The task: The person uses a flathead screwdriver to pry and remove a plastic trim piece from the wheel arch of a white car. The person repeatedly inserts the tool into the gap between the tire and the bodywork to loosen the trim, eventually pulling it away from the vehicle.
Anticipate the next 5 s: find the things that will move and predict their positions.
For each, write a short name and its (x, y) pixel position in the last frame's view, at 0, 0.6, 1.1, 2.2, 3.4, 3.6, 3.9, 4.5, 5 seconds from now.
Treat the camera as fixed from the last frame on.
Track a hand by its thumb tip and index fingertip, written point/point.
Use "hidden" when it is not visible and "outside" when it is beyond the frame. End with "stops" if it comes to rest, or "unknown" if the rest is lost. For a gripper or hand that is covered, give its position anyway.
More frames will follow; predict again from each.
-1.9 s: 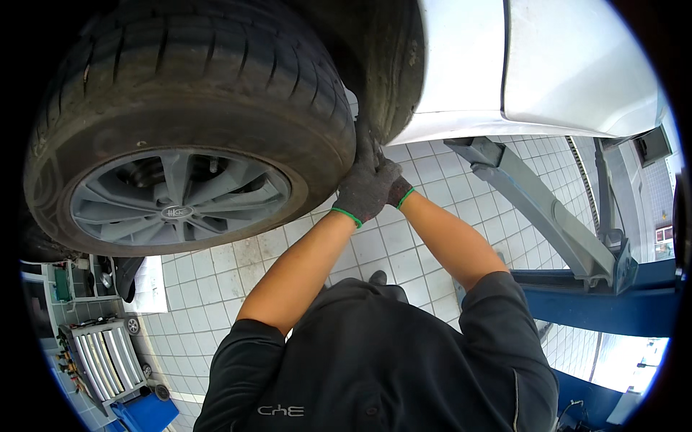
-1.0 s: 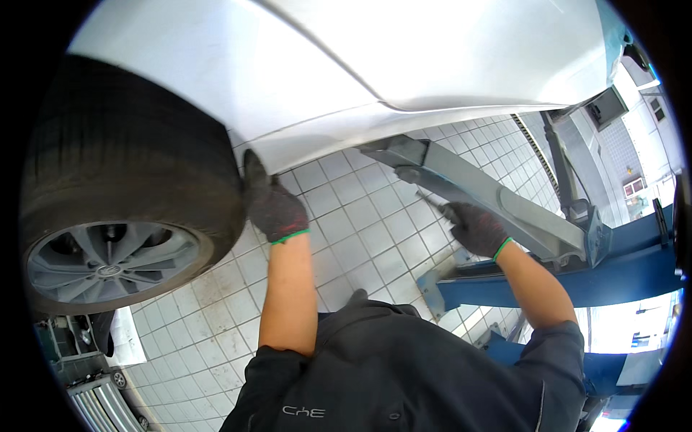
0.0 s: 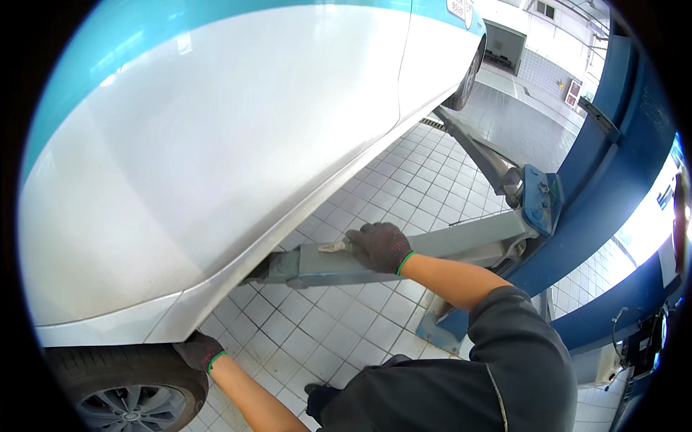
black-handled pliers: (351, 246) (354, 246) (350, 250) (348, 248) (349, 249) (350, 250) (350, 251) (347, 251) (347, 261)
left hand: (179, 327)/(172, 325) (175, 335)/(170, 322) (178, 340)/(175, 326) (174, 337)/(170, 322) stops

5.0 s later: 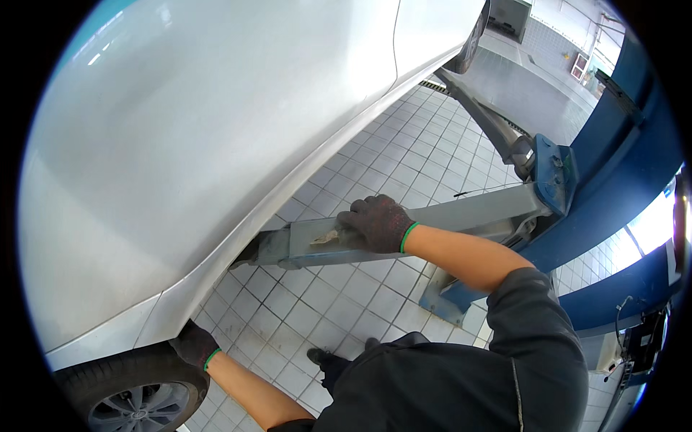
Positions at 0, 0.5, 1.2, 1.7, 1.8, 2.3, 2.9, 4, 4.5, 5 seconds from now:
left hand: (170, 326)/(166, 314) (168, 326)/(164, 315) (170, 340)/(165, 327) (179, 342)/(175, 332) (177, 342)/(172, 330) (179, 334)/(177, 327) (176, 332)/(173, 321) (176, 330)/(176, 322) (180, 331)/(173, 324) (169, 333)/(168, 322)
right hand: (354, 241)/(347, 220) (285, 401)/(263, 387) (289, 390)/(275, 378) (322, 252)/(309, 242) (337, 244)/(325, 224) (335, 241)/(334, 221) stops

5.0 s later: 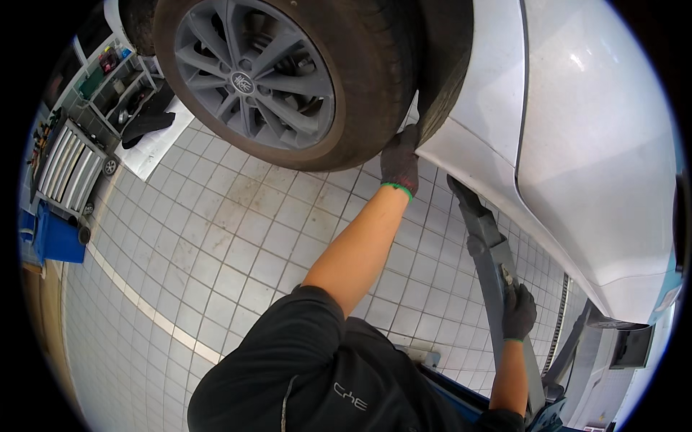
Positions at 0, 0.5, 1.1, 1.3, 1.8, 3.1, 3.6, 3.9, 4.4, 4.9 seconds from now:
black-handled pliers: (511, 289) (510, 288) (482, 283) (413, 230) (404, 190) (415, 195) (403, 188) (403, 184) (410, 192) (403, 198)
left hand: (411, 131)/(415, 126) (413, 137)/(415, 135) (395, 183)/(390, 164) (401, 188)/(392, 155) (412, 187)/(408, 147) (407, 183)/(416, 159) (414, 182)/(410, 144) (413, 181)/(415, 139) (420, 181)/(415, 146) (417, 172)/(414, 142)
right hand: (514, 292)/(523, 287) (511, 294)/(524, 286) (470, 301)/(483, 297) (406, 249)/(407, 241) (379, 190)/(389, 178) (391, 190)/(391, 198) (384, 167)/(395, 157) (384, 163)/(398, 150) (387, 192)/(390, 183) (380, 196)/(379, 200)

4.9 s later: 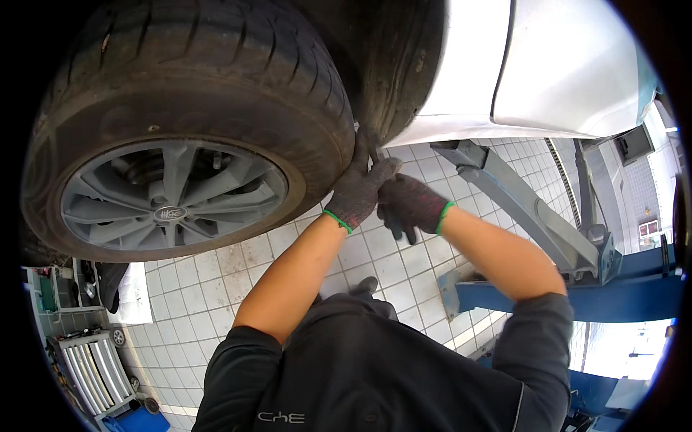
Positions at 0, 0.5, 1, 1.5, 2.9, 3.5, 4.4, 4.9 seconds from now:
black-handled pliers: (384, 179) (397, 177) (385, 184) (371, 162) (408, 190) (405, 198) (270, 333) (260, 294)
left hand: (395, 165)/(365, 131) (395, 159)/(387, 146) (379, 170)/(373, 151) (384, 165)/(357, 137) (391, 156)/(394, 156) (378, 169)/(377, 147) (249, 353)/(252, 352) (219, 425)/(220, 425)
right hand: (373, 205)/(371, 204) (388, 194)/(391, 196) (373, 204)/(380, 208) (374, 186)/(370, 165) (392, 196)/(396, 201) (406, 213)/(406, 206) (279, 335)/(268, 325) (258, 300)/(268, 302)

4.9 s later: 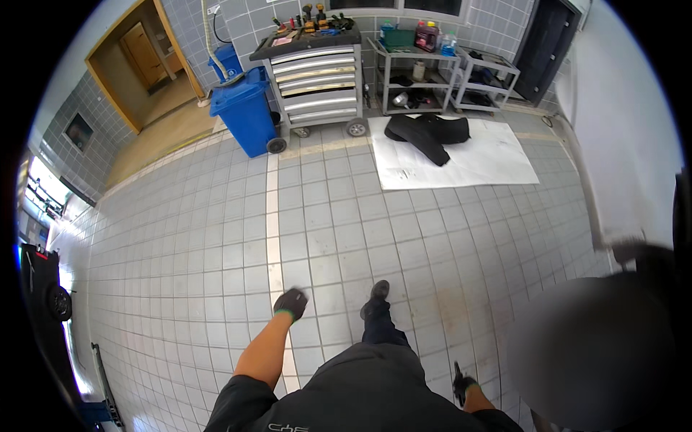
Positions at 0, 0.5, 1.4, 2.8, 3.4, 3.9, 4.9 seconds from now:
black-handled pliers: (460, 380) (420, 181) (404, 161) (264, 229) (268, 308) outside outside
left hand: (298, 307)/(295, 305) (259, 334)/(254, 335) (309, 53)/(307, 56) (352, 123)/(359, 118) (414, 220)/(414, 220) outside/(467, 431) unknown
right hand: (451, 375)/(451, 387) (414, 180)/(418, 197) (400, 164)/(400, 167) (263, 217)/(261, 226) (271, 295)/(272, 301) (349, 430)/outside outside

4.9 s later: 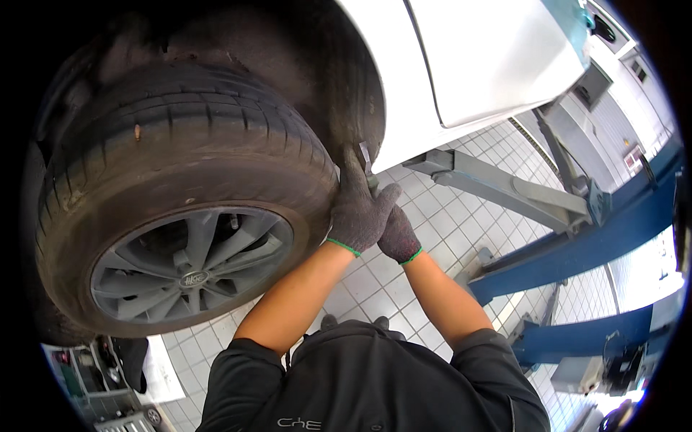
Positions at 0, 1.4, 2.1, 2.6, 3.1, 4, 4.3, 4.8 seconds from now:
black-handled pliers: (373, 184) (394, 180) (389, 175) (389, 180) (384, 180) (379, 186) stops
left hand: (396, 190)/(350, 147) (384, 186)/(364, 158) (384, 184)/(358, 153) (390, 194)/(353, 145) (382, 191)/(356, 159) (380, 195)/(352, 151) (389, 195)/(354, 149) (384, 196)/(353, 162)
right hand: (362, 218)/(363, 194) (364, 214)/(360, 194) (369, 192)/(358, 179) (374, 206)/(369, 193) (356, 222)/(356, 201) (352, 214)/(349, 194) (356, 219)/(355, 198) (359, 217)/(366, 203)

